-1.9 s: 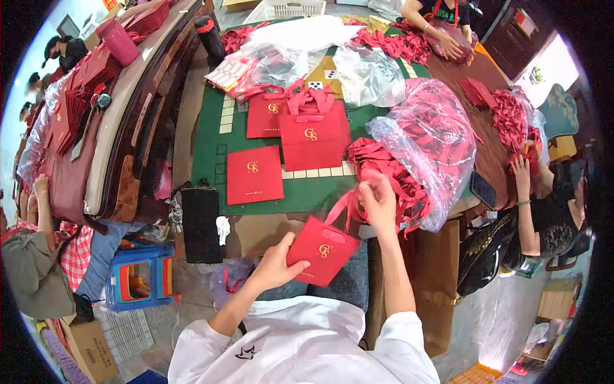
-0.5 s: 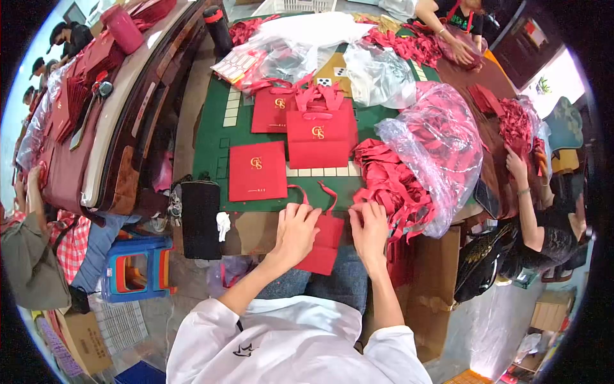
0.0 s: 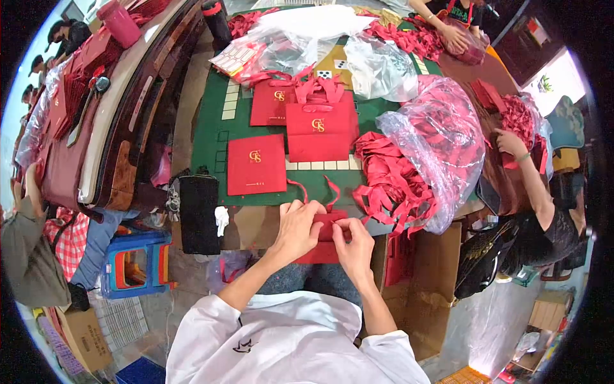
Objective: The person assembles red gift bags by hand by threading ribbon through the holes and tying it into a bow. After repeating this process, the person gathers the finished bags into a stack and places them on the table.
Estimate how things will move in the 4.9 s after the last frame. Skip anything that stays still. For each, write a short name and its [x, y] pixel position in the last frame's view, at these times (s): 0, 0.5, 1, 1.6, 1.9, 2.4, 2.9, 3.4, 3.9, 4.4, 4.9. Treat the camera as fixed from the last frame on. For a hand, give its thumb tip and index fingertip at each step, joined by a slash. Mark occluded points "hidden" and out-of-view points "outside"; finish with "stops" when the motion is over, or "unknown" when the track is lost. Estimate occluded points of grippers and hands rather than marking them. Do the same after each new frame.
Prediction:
red paper gift bag: [321, 238] [320, 241] [325, 237] [327, 237] [323, 237] [317, 232] [322, 234] [319, 224] [314, 221] stops
red ribbon: [361, 204] [361, 204] [361, 204] [360, 203] [347, 211] [345, 203] [343, 225] [351, 223] [340, 219] [342, 229] [340, 236]
left hand: [319, 224]/[322, 212] [320, 224]/[325, 214] [322, 227]/[329, 219] [325, 225]/[325, 221] [328, 234]/[333, 230] [339, 234]/[336, 229] [328, 226]/[321, 223] [327, 196]/[322, 191] [351, 260]/[350, 251] [328, 244]/[340, 245] [307, 238]/[306, 230]
right hand: [338, 226]/[340, 225] [337, 225]/[342, 226] [337, 224]/[341, 223] [339, 226]/[342, 222] [341, 226]/[342, 223] [341, 219]/[339, 218] [353, 231]/[357, 223] [363, 243]/[367, 245] [345, 228]/[348, 232] [348, 259]/[351, 252] [348, 272]/[353, 266]

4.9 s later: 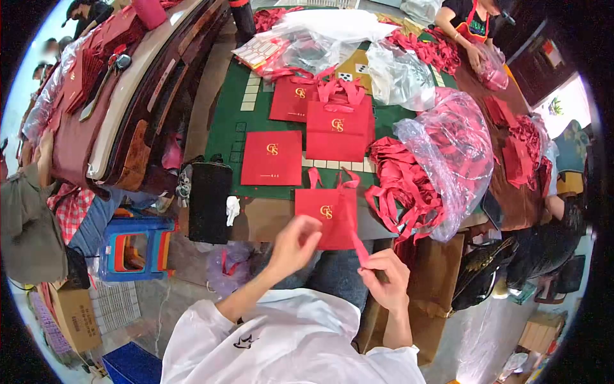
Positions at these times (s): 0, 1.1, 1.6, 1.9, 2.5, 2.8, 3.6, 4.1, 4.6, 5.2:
red paper gift bag: [325, 218] [337, 232] [336, 235] [336, 237] [340, 233] [342, 236] [339, 236] [339, 236] [338, 237] [337, 232]
red ribbon: [353, 234] [357, 199] [358, 200] [357, 199] [371, 200] [358, 225] [367, 231] [364, 221] [359, 222] [363, 225]
left hand: [318, 235]/[317, 226] [323, 221]/[324, 207] [322, 218]/[323, 211] [323, 221]/[325, 214] [328, 223]/[328, 217] [333, 229]/[329, 220] [338, 224]/[333, 218] [329, 208]/[327, 202] [337, 200]/[330, 193] [342, 202]/[340, 199]
right hand: [357, 270]/[364, 265] [336, 219]/[338, 217] [334, 221]/[339, 221] [334, 224]/[338, 224] [336, 224]/[341, 220] [349, 215]/[351, 212] [342, 195]/[341, 195] [358, 196]/[366, 202] [358, 196]/[361, 195] [353, 203]/[352, 198]

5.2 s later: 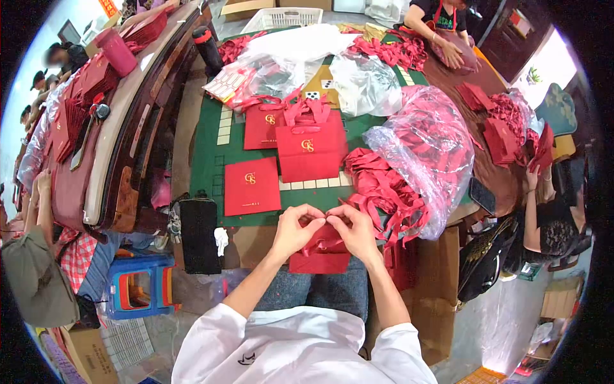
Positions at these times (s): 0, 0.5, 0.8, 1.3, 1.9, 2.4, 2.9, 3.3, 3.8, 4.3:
red paper gift bag: [320, 249] [321, 250] [322, 234] [318, 262] [308, 142] [309, 154] [310, 154] [314, 160] stops
red paper gift bag: [252, 186] [252, 186] [252, 186] [252, 186] [252, 186] [252, 186] [252, 186] [252, 186] [254, 188] [260, 203]
red ribbon: [323, 243] [326, 250] [328, 234] [352, 220] [300, 123] stops
red ribbon: hidden hidden hidden hidden hidden hidden hidden [351, 207] [346, 212] [343, 222]
left hand: [322, 219]/[319, 217] [325, 225]/[322, 220] [306, 238]/[299, 212] [304, 278]/[299, 257] [294, 156]/[286, 140] [291, 175]/[271, 152] [301, 192]/[297, 162] [283, 207]/[273, 180] [262, 221]/[262, 203] [267, 233]/[272, 217]
right hand: [331, 219]/[331, 213] [332, 222]/[332, 218] [355, 210]/[353, 209] [366, 194]/[363, 191] [333, 228]/[333, 224] [335, 230]/[336, 225] unknown

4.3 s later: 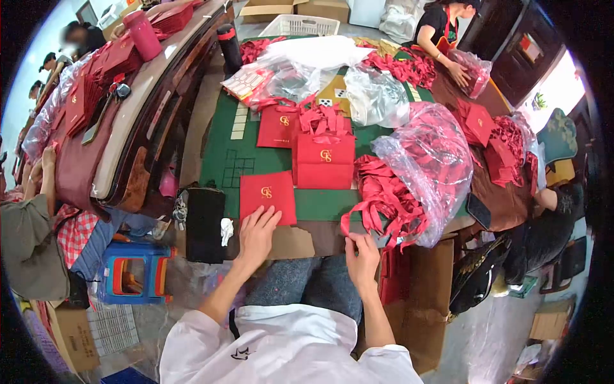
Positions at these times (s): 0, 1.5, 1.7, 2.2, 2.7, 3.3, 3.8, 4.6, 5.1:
red paper gift bag: [268, 199] [305, 235] [305, 235] [306, 235] [312, 239] [317, 242] [319, 248] [311, 244] [311, 245]
red ribbon: [347, 222] [342, 239] [335, 239] [327, 230] [364, 230] [365, 230] [364, 233] [341, 241] [337, 239]
left hand: [272, 228]/[279, 212] [320, 240]/[324, 235] [321, 241]/[324, 236] [310, 225]/[305, 206] [317, 232]/[313, 216] [318, 231]/[321, 221] [322, 237]/[324, 226] [331, 244]/[334, 238] [331, 239]/[331, 233]
right hand: [348, 241]/[351, 237] [356, 235]/[364, 229] [344, 241]/[348, 233] [330, 235]/[333, 233] [329, 226]/[334, 225] [330, 231]/[335, 230] [329, 233]/[335, 231] [336, 238]/[334, 236] [335, 230]/[334, 232]

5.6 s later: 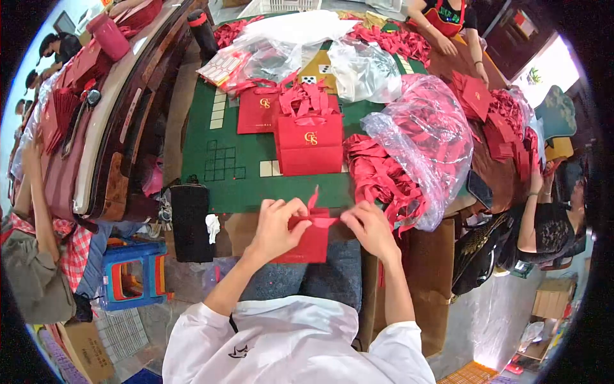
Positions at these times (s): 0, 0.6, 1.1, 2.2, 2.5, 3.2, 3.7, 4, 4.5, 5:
red paper gift bag: [300, 235] [299, 217] [299, 217] [309, 220] [308, 221] [310, 227] [311, 227] [313, 226] [311, 237] [306, 241]
red ribbon: [323, 220] [336, 198] [342, 204] [331, 192] [334, 191] [338, 197] [340, 200] [342, 201] [317, 227] [331, 243]
left hand: [310, 225]/[304, 219] [332, 226]/[333, 212] [310, 239]/[311, 237] [289, 226]/[282, 211] [290, 211]/[290, 192] [294, 209]/[292, 202] [298, 212]/[300, 207] [300, 210]/[301, 206] [308, 224]/[302, 216] [310, 224]/[304, 218]
right hand: [345, 218]/[347, 214] [344, 207]/[341, 208] [346, 215]/[347, 213] [314, 219]/[316, 214] [310, 209]/[313, 206] [307, 215]/[311, 212] [308, 220]/[315, 218] [306, 219]/[312, 214] [317, 210]/[318, 208] [307, 208]/[309, 211]

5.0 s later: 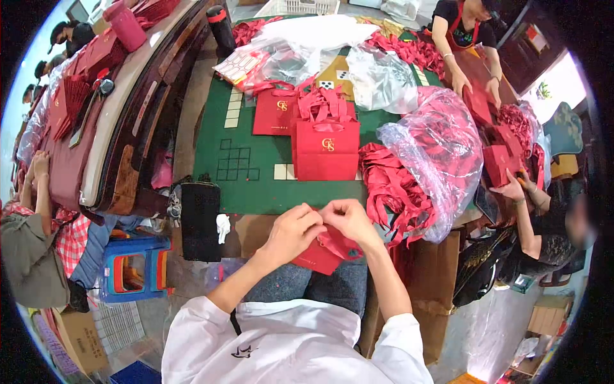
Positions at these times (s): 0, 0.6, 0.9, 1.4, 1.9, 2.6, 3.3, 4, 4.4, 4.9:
red paper gift bag: [319, 247] [317, 247] [316, 248] [325, 251] [327, 251] [330, 252] [300, 247] [319, 243] stops
red ribbon: [342, 250] [330, 246] [332, 248] [341, 258] [342, 259] [368, 207] [328, 208] [328, 193] [320, 194] [319, 197]
left hand: [324, 231]/[319, 224] [317, 206]/[307, 199] [321, 207]/[312, 202] [332, 212]/[329, 213] [337, 216]/[336, 216] [314, 266]/[316, 242] [294, 273]/[304, 241] [335, 251]/[332, 223] [324, 237]/[327, 219] [321, 230]/[323, 217]
right hand: [321, 214]/[321, 217] [358, 212]/[370, 220] [353, 215]/[362, 220] [343, 211]/[345, 203] [346, 213]/[344, 210] [381, 192]/[377, 191] [334, 222]/[322, 210] [373, 233]/[380, 232] [355, 241]/[358, 236] [338, 241]/[338, 234]

